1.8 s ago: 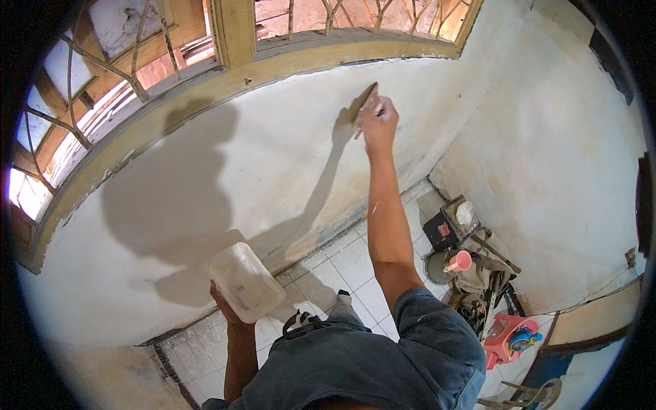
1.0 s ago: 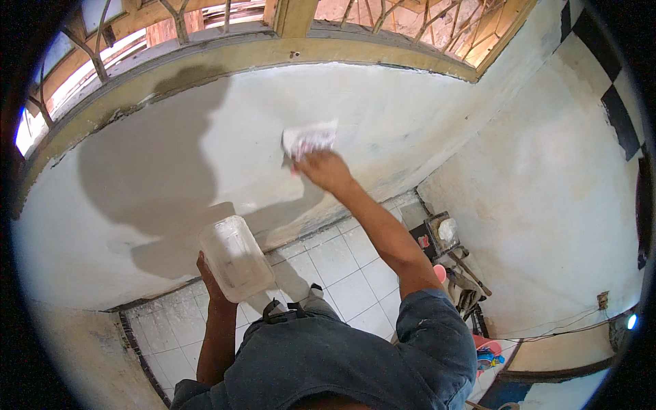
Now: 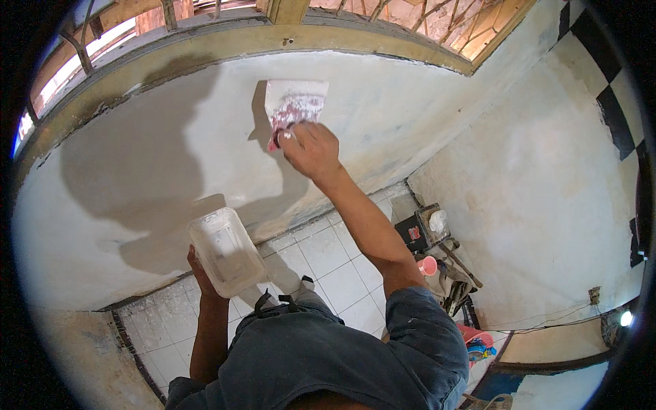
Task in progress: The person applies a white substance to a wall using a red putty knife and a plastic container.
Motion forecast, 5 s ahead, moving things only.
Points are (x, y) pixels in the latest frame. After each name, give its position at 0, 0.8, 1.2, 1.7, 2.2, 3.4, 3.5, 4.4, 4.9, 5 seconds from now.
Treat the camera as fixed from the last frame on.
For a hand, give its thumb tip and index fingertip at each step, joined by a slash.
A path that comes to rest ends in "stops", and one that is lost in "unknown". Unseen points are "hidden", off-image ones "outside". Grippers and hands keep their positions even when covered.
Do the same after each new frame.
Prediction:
red putty knife: (295, 108) (234, 137) (345, 109) (334, 151) (310, 134) (304, 154) (346, 149) (400, 119) (278, 154) (307, 158)
rectangular plastic container: (227, 252) (222, 260) (224, 260) (223, 261) (219, 262) (212, 258) (216, 259) (214, 258) (216, 256) (219, 255)
left hand: (189, 247)/(210, 232) (184, 257)/(202, 241) (187, 258)/(207, 243) (186, 258)/(204, 243) (183, 259)/(200, 245) (176, 253)/(196, 236) (180, 252)/(201, 236) (178, 254)/(196, 237) (180, 249)/(199, 234) (183, 249)/(201, 233)
right hand: (286, 145)/(284, 144) (235, 165)/(234, 159) (333, 124)/(339, 119) (328, 158)/(332, 166) (297, 155)/(299, 147) (306, 166)/(305, 166) (337, 158)/(338, 160) (400, 120)/(396, 126) (276, 172)/(281, 168) (299, 168)/(305, 170)

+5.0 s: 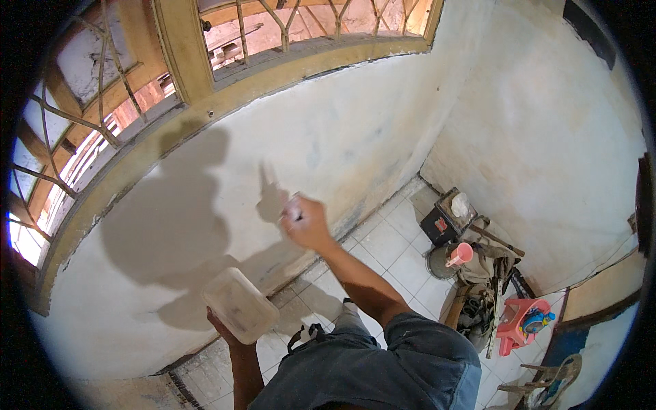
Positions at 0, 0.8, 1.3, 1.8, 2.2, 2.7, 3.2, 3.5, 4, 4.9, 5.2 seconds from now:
red putty knife: (288, 200) (332, 141) (367, 86) (374, 126) (399, 77) (304, 157) (334, 101) (379, 124) (346, 97) (398, 94) (323, 105)
rectangular plastic container: (241, 305) (263, 290) (273, 279) (275, 274) (272, 282) (272, 290) (273, 291) (268, 296) stops
left hand: (207, 308)/(221, 290) (227, 296)/(242, 277) (240, 283)/(251, 265) (242, 280)/(251, 257) (236, 289)/(248, 269) (236, 296)/(246, 272) (239, 297)/(249, 277) (236, 302)/(243, 282) (235, 308)/(245, 286) stops
right hand: (284, 212)/(290, 211) (327, 160)/(331, 162) (366, 108)/(365, 107) (379, 141)/(380, 140) (401, 80)/(401, 81) (313, 181)/(316, 175) (336, 125)/(331, 122) (376, 135)/(379, 134) (340, 110)/(339, 106) (395, 103)/(398, 110) (313, 118)/(312, 111)

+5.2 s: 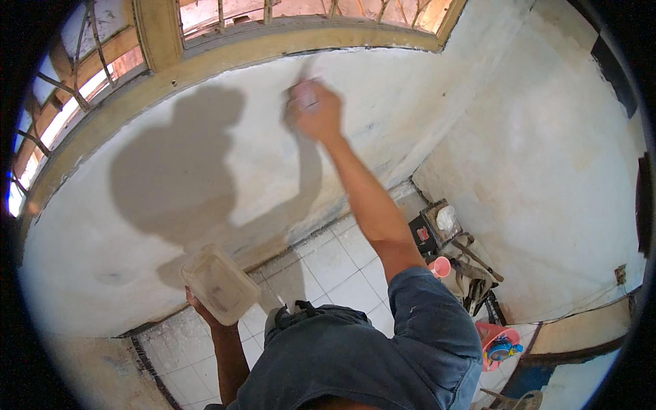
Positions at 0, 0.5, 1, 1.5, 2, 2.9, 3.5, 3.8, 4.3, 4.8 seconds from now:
red putty knife: (310, 88) (351, 122) (237, 190) (316, 176) (262, 213) (276, 212) (260, 222) (265, 194) (311, 183) (298, 214)
rectangular plastic container: (220, 284) (213, 294) (213, 289) (204, 295) (191, 292) (189, 290) (187, 287) (187, 286) (189, 289) (189, 300)
left hand: (187, 288)/(199, 267) (180, 299)/(193, 277) (180, 291)/(196, 270) (169, 297)/(181, 278) (158, 294)/(175, 274) (156, 289)/(172, 272) (155, 283)/(170, 267) (155, 282)/(171, 267) (155, 284)/(172, 268) (157, 296)/(171, 282)
right hand: (297, 100)/(296, 93) (345, 130)/(351, 137) (238, 217)/(233, 204) (317, 171)/(315, 171) (258, 224)/(259, 226) (276, 218)/(275, 214) (254, 228)/(257, 229) (256, 210)/(257, 205) (309, 183)/(308, 185) (294, 217)/(295, 217)

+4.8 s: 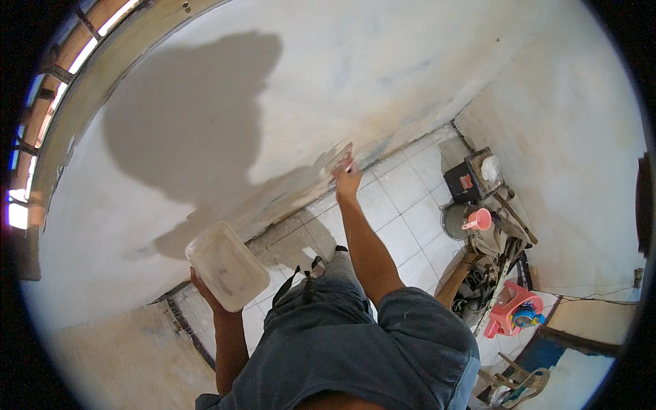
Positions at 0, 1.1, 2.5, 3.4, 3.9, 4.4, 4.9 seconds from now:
red putty knife: (341, 159) (285, 198) (365, 22) (315, 136) (364, 28) (332, 193) (320, 40)
rectangular plastic container: (228, 266) (233, 262) (239, 254) (244, 246) (269, 236) (263, 245) (275, 237)
left hand: (191, 269)/(205, 250) (195, 268)/(210, 246) (201, 262)/(216, 239) (205, 255)/(223, 230) (226, 236)/(251, 211) (224, 248)/(246, 223) (231, 235)/(257, 210)
right hand: (337, 163)/(338, 163) (281, 210)/(285, 212) (356, 45)/(365, 53) (317, 164)/(311, 157) (354, 45)/(364, 50) (338, 208)/(334, 208) (319, 78)/(321, 83)

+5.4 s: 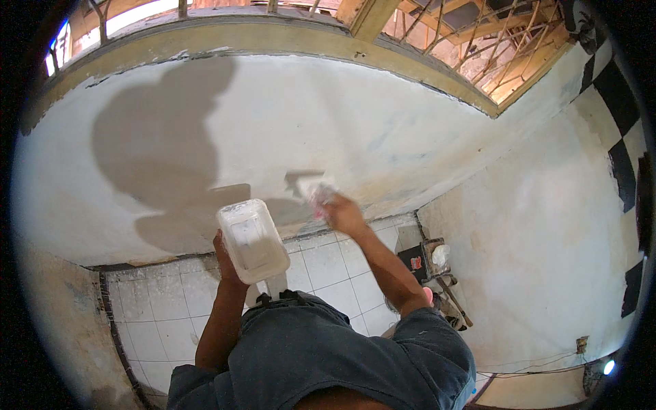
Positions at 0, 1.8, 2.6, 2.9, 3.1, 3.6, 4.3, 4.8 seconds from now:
red putty knife: (319, 193) (323, 221) (327, 220) (321, 221) (319, 228) (340, 224) (402, 164) (402, 187)
rectangular plastic container: (253, 241) (293, 222) (302, 225) (301, 225) (292, 225) (293, 230) (296, 218) (312, 214)
left hand: (218, 230)/(243, 217) (270, 205)/(295, 201) (287, 208)/(308, 207) (290, 209)/(308, 207) (281, 207)/(299, 208) (279, 209)/(299, 212) (281, 197)/(296, 199) (299, 196)/(307, 195)
right hand: (324, 211)/(318, 202) (339, 230)/(343, 223) (336, 231)/(342, 228) (330, 232)/(336, 229) (332, 232)/(333, 225) (345, 236)/(344, 229) (388, 173)/(393, 171) (393, 188)/(389, 189)

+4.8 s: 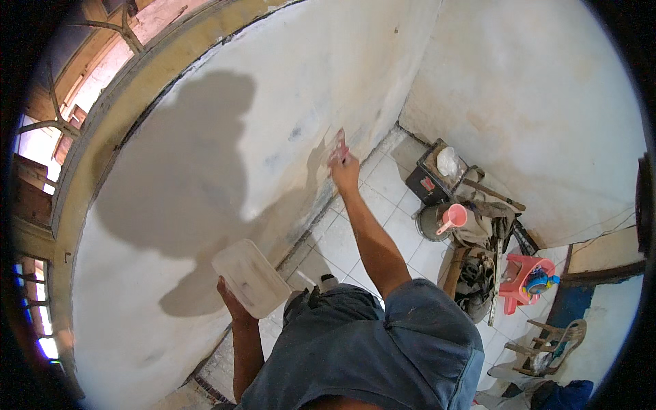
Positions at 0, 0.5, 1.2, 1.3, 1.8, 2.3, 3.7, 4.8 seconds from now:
red putty knife: (338, 148) (287, 133) (309, 145) (294, 147) (281, 153) (317, 141) (307, 156) (250, 218)
rectangular plastic container: (251, 279) (247, 285) (246, 295) (246, 296) (248, 300) (247, 304) (236, 340) (237, 344)
left hand: (226, 276)/(233, 266) (216, 283)/(229, 269) (217, 294)/(229, 279) (216, 296)/(230, 280) (219, 301)/(231, 285) (218, 305)/(231, 290) (208, 341)/(217, 323) (207, 346)/(220, 327)
right hand: (329, 158)/(326, 161) (286, 152)/(291, 150) (304, 152)/(305, 154) (292, 161)/(295, 158) (275, 177)/(275, 172) (313, 141)/(316, 138) (308, 154)/(307, 156) (254, 226)/(257, 224)

